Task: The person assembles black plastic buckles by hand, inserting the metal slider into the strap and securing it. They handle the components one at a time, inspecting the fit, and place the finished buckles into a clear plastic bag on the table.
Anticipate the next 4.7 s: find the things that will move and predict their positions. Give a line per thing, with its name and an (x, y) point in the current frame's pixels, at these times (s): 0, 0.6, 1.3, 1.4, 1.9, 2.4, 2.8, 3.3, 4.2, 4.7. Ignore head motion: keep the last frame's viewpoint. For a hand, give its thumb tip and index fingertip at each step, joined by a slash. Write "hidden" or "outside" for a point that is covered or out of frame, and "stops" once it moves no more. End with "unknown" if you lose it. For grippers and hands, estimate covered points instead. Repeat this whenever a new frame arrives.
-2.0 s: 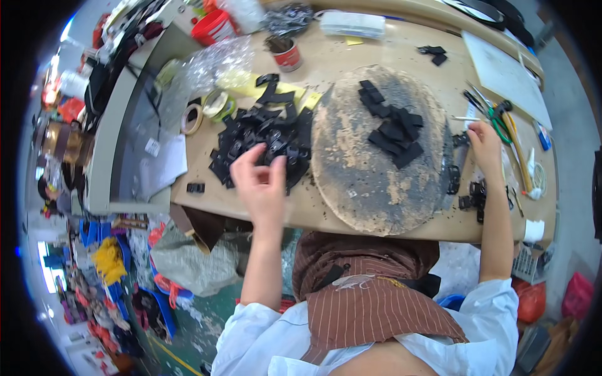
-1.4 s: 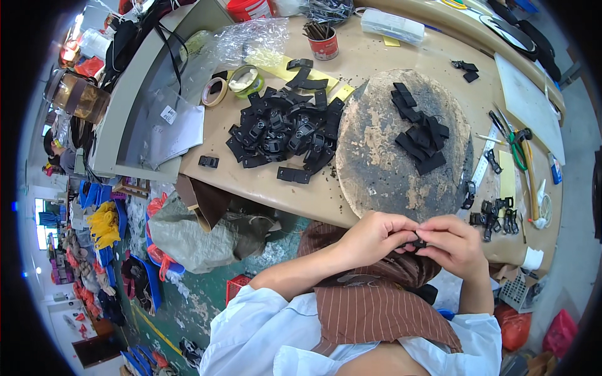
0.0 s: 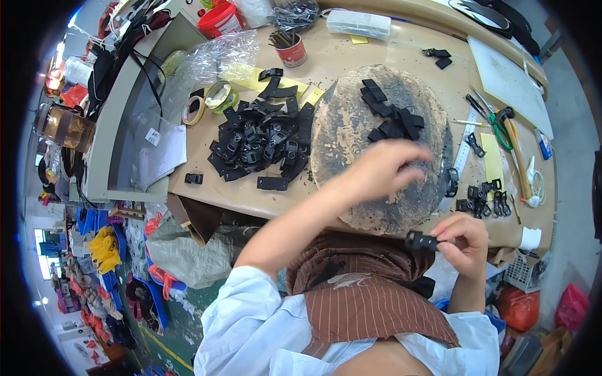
black plastic buckle: (421, 242) (414, 237) (401, 224) (401, 222) (401, 218) (400, 220) (394, 203) (400, 204) (403, 208) (356, 177)
black webbing strap: hidden (384, 176) (403, 205) (401, 205) (398, 205) (400, 216) (393, 200) (399, 200) (402, 204) (355, 173)
left hand: (417, 179)/(426, 166) (382, 180)/(390, 172) (391, 215)/(402, 200) (393, 216)/(402, 212) (392, 217)/(402, 213) (395, 232)/(403, 215) (389, 211)/(391, 207) (387, 208)/(388, 189) (388, 209)/(391, 204) (339, 178)/(339, 171)
right hand: (435, 248)/(439, 241) (424, 250)/(431, 233) (409, 229)/(415, 218) (409, 222)/(412, 210) (405, 222)/(408, 205) (405, 223)/(410, 210) (408, 211)/(410, 187) (412, 209)/(413, 195) (416, 201)/(416, 199) (428, 180)/(432, 163)

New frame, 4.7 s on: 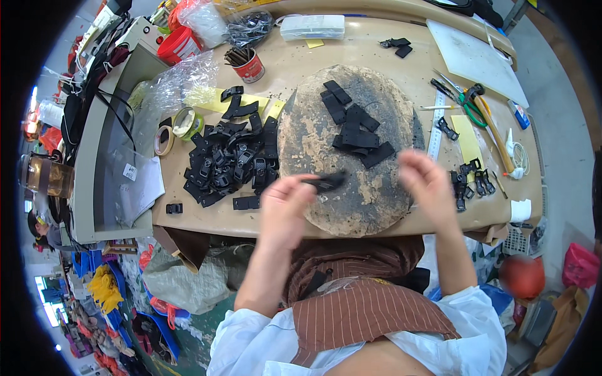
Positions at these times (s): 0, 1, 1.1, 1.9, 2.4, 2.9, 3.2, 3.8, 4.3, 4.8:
black plastic buckle: (447, 129) hidden hidden (374, 248) (377, 238) (384, 245) (376, 228) (384, 221) (381, 224) (381, 215)
black webbing strap: hidden hidden hidden hidden hidden (355, 173) (371, 193) (384, 205) (367, 195) (379, 203)
left hand: (310, 188)/(308, 180) (355, 226)/(363, 219) (355, 221)/(359, 211) (371, 243)/(372, 237) (377, 228)/(383, 221) (351, 172)/(352, 163) (362, 199)/(369, 186) (371, 220)/(377, 209) (362, 202)/(367, 199) (368, 218)/(372, 206)
right hand: (402, 174)/(404, 155) (371, 241)/(368, 230) (370, 239)/(370, 230) (384, 261)/(378, 241) (393, 241)/(396, 234) (395, 252)/(395, 228) (387, 242)/(394, 228) (389, 225)/(393, 213) (392, 237)/(396, 225) (387, 217)/(386, 206)

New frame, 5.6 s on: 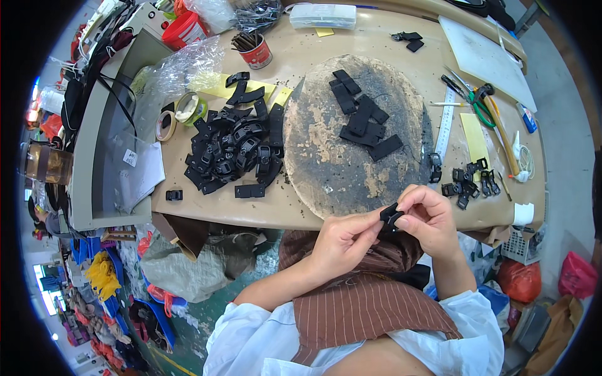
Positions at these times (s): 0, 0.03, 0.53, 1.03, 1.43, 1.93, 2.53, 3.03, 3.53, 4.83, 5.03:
black plastic buckle: (392, 219) (392, 219) (388, 217) (388, 213) (388, 201) (388, 201) (389, 197) (382, 215) (379, 216) (305, 154) hidden
black webbing strap: (389, 212) (389, 212) (388, 208) (386, 209) (386, 196) (387, 196) (384, 196) (379, 210) (376, 212) (306, 152) hidden
left hand: (375, 224)/(387, 208) (375, 224)/(387, 209) (380, 228)/(387, 207) (376, 224)/(378, 210) (371, 207)/(370, 197) (370, 199)/(381, 196) (372, 207)/(381, 180) (373, 218)/(379, 205) (371, 222)/(373, 208) (294, 168)/(288, 151) (252, 149)/(238, 128)
right hand: (399, 222)/(401, 210) (399, 223)/(401, 210) (396, 217)/(397, 197) (398, 213)/(398, 198) (404, 198)/(404, 189) (409, 198)/(403, 192) (409, 190)/(402, 195) (396, 211)/(394, 206) (393, 216)/(391, 211) (424, 175)/(428, 166) (434, 170)/(440, 158)

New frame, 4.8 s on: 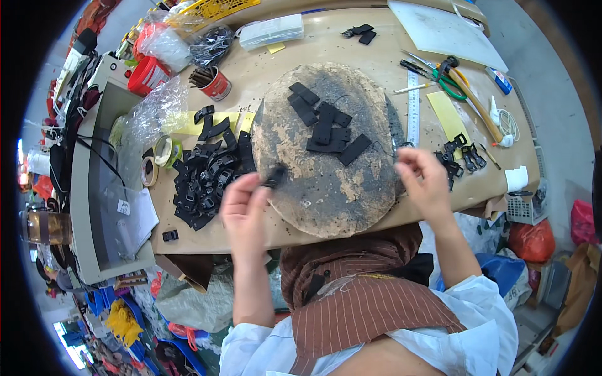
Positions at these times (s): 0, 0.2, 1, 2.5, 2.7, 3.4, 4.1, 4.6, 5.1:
black plastic buckle: (406, 148) (414, 155) hidden (382, 202) (385, 215) (359, 228) (364, 220) (357, 224) (350, 208)
black webbing strap: hidden hidden hidden hidden (321, 157) (357, 194) (365, 210) (362, 218) (354, 202)
black webbing strap: (325, 124) (325, 124) (325, 124) hidden (325, 146) (319, 150) stops
black webbing strap: (325, 146) (325, 146) (325, 146) hidden (336, 177) (329, 191) stops
left hand: (267, 192)/(258, 177) (225, 182)/(208, 165) (338, 233)/(339, 223) (325, 135)/(308, 123) (320, 162)/(309, 154) (348, 207)/(354, 191) (357, 223)/(364, 201) (366, 231)/(366, 213) (344, 215)/(336, 198)
right hand: (398, 168)/(401, 158) (410, 160)/(413, 146) (358, 247)/(349, 235) (400, 228)/(399, 210) (399, 222)/(392, 202) (383, 235)/(388, 222) (374, 226)/(377, 210) (371, 220)/(364, 200) (372, 207)/(371, 194)

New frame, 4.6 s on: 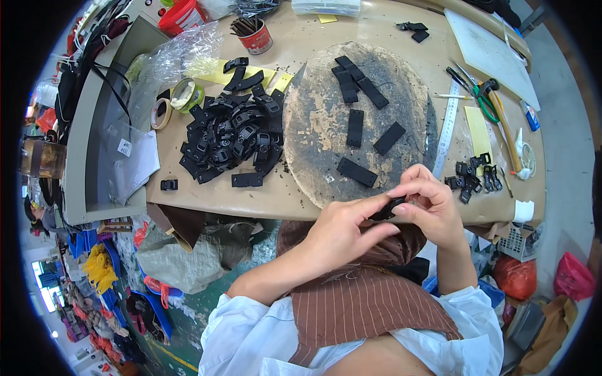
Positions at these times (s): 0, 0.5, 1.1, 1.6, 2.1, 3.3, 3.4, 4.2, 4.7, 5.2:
black plastic buckle: (388, 211) (384, 193) (381, 203) (336, 177) hidden hidden hidden hidden hidden hidden
black plastic buckle: (481, 160) (481, 160) (481, 160) (481, 160) (460, 149) (392, 229) (393, 228) (400, 222) (399, 227) (395, 216)
black webbing strap: (388, 207) (384, 188) (381, 199) (336, 174) hidden hidden hidden hidden hidden hidden
black webbing strap: (355, 128) (355, 128) (355, 128) (355, 128) (355, 128) (355, 128) (355, 128) (386, 174) (393, 179) (396, 183)
left hand: (391, 221)/(393, 203) (373, 199)/(368, 180) (363, 214)/(365, 202) (315, 173)/(312, 165) (350, 181)/(341, 143) (381, 224)/(385, 216) (381, 223)/(385, 217) (382, 171)/(391, 167) (381, 181)/(389, 169) (385, 191)/(396, 179)
right hand: (397, 211)/(395, 189) (400, 197)/(402, 185) (399, 200)/(395, 191) (418, 186)/(419, 174) (469, 149)/(470, 140) (393, 242)/(388, 223) (391, 243)/(389, 227) (411, 237)/(425, 220) (413, 242)/(427, 230) (409, 228)/(419, 216)

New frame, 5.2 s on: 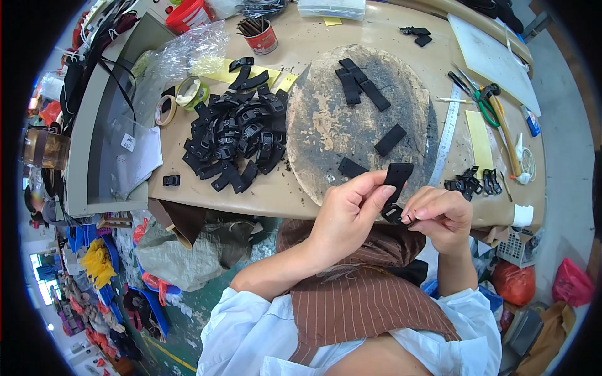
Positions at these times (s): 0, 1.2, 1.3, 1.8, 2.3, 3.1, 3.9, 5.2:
black plastic buckle: (394, 214) (392, 194) (388, 186) (397, 194) (398, 206) hidden hidden hidden
black plastic buckle: (487, 181) (487, 181) (487, 181) (487, 181) (487, 181) (488, 180) (385, 219) (397, 234)
black webbing strap: (396, 182) (389, 192) (385, 182) (395, 189) (392, 204) hidden hidden hidden
left hand: (385, 190)/(396, 179) (384, 208)/(388, 173) (385, 201)/(382, 168) (378, 198)/(374, 181) (374, 211)/(376, 200) (226, 124)/(210, 115) (381, 219)/(389, 219) (390, 225)/(392, 222)
right hand: (408, 227)/(418, 215) (399, 205)/(398, 181) (401, 195)/(402, 170) (407, 197)/(409, 184) (409, 200)/(405, 189) (495, 187)/(500, 182) (391, 232)/(388, 211) (411, 239)/(413, 230)

